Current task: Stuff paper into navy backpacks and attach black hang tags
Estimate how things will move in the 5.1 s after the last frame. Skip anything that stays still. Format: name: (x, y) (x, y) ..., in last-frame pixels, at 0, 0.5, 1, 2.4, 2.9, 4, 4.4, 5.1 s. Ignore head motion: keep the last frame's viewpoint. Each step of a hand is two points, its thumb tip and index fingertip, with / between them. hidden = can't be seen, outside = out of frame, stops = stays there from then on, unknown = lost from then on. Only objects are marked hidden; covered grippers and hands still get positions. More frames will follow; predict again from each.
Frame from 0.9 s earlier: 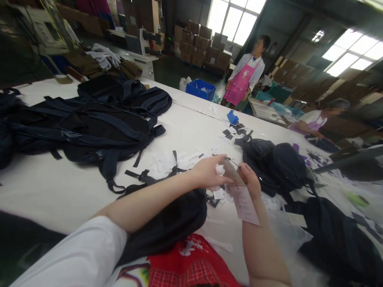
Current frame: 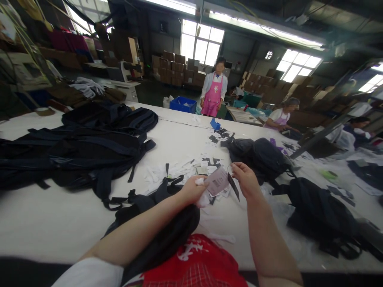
navy backpack: (153, 223) (153, 223) (153, 223) (165, 226) (163, 213) (160, 212) (159, 211) (158, 208)
black hang tag: (218, 182) (220, 183) (217, 186) (209, 198) hidden hidden (218, 202) (204, 226)
crumpled white cloth: (202, 190) (206, 196) (207, 200) (162, 198) (156, 217) (169, 205) (154, 206) (158, 221)
left hand: (208, 184)/(211, 185) (207, 194)/(214, 186) (215, 195)/(217, 189) (178, 197)/(179, 192) (169, 214)/(178, 213) (182, 201)/(181, 200) (171, 190)/(170, 194) (173, 206)/(170, 211)
right hand: (232, 166)/(231, 166) (228, 178)/(229, 180) (224, 164)/(222, 176) (225, 203)/(217, 186) (183, 213)/(180, 214) (183, 202)/(180, 187) (197, 214)/(184, 203) (199, 230)/(198, 198)

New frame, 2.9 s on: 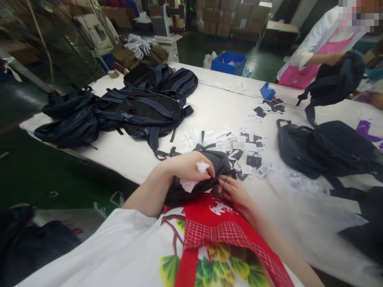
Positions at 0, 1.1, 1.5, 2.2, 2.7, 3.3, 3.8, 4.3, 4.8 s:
navy backpack: (197, 174) (196, 173) (197, 173) (197, 170) (202, 169) (204, 170) (189, 170) stops
black hang tag: hidden hidden (262, 184) (236, 198) (239, 202) (240, 204) (243, 190) (249, 184) (243, 162)
crumpled white cloth: (194, 177) (206, 170) (193, 167) (195, 180) (193, 180) (199, 180) (205, 184) (239, 181) (214, 173)
left hand: (207, 179)/(215, 180) (219, 171)/(218, 169) (211, 158)/(209, 161) (210, 172)/(206, 175) (208, 169)/(201, 175) (211, 172)/(213, 176) (223, 173)/(236, 169) (239, 196)/(253, 161) (235, 166)/(231, 167)
right hand: (218, 181)/(214, 180) (219, 171)/(217, 156) (232, 187)/(221, 173) (230, 200)/(234, 172) (237, 196)/(238, 184) (239, 205)/(237, 206) (244, 192)/(235, 188) (242, 183)/(242, 187) (270, 185)/(262, 177)

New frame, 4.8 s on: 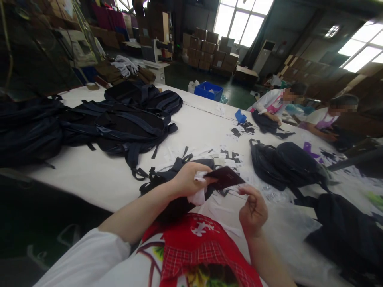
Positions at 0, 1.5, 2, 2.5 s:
navy backpack: (174, 191) hidden outside (364, 212)
black hang tag: (224, 178) hidden (342, 219) hidden
crumpled white cloth: (198, 190) hidden hidden (184, 190)

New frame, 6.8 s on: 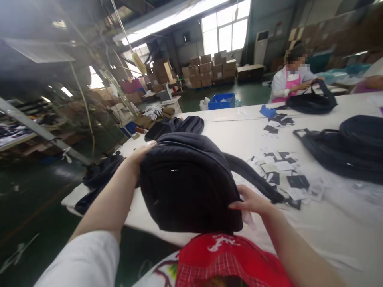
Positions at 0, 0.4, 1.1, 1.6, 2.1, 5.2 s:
navy backpack: (189, 185) (197, 178) (211, 194) (217, 196) (218, 199) (226, 218)
crumpled white cloth: hidden (176, 155) (211, 192) (220, 190) (206, 200) hidden
small white paper piece: (247, 215) (217, 200) (223, 211) hidden hidden hidden
right hand: (230, 207)/(223, 195) (213, 182)/(213, 181) (214, 192)/(220, 204) (239, 206)/(246, 215) (258, 179)/(263, 183) (227, 224)/(228, 212)

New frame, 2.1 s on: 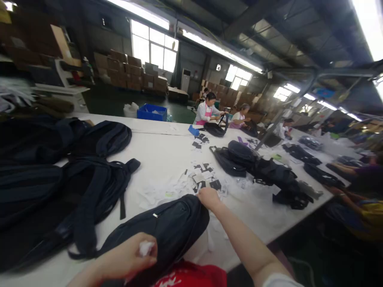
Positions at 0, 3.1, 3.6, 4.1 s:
navy backpack: (162, 235) (177, 260) (144, 285) (154, 267)
crumpled white cloth: (145, 249) hidden (151, 240) (107, 236)
left hand: (157, 260)/(152, 259) (166, 226)/(173, 228) (170, 249)/(158, 256) (133, 237)/(135, 239)
right hand: (197, 194)/(200, 196) (176, 264)/(173, 247) unknown

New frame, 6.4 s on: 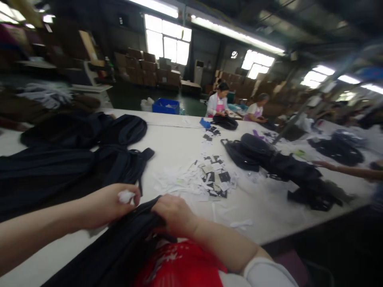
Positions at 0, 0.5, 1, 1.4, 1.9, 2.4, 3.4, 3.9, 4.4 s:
navy backpack: (117, 251) (143, 205) (161, 193) (167, 188) (193, 197) (189, 196) (151, 194) (147, 221) (165, 239)
crumpled white cloth: (125, 197) (48, 219) (77, 233) (113, 202) (105, 206) (131, 231) (104, 223) (136, 202) (150, 222)
left hand: (134, 208)/(134, 209) (69, 220)/(74, 212) (98, 227)/(95, 229) (125, 198)/(125, 192) (120, 205)/(123, 204) (137, 229)/(142, 218) (119, 224)/(106, 209) (148, 199)/(154, 199) (170, 224)/(179, 232)
right hand: (145, 233)/(154, 215) (177, 194)/(187, 191) (189, 180)/(199, 180) (199, 178)/(205, 178) (217, 184)/(218, 182) (215, 181)/(217, 178) (177, 197)/(181, 185) (174, 204)/(187, 179) (182, 217)/(187, 185)

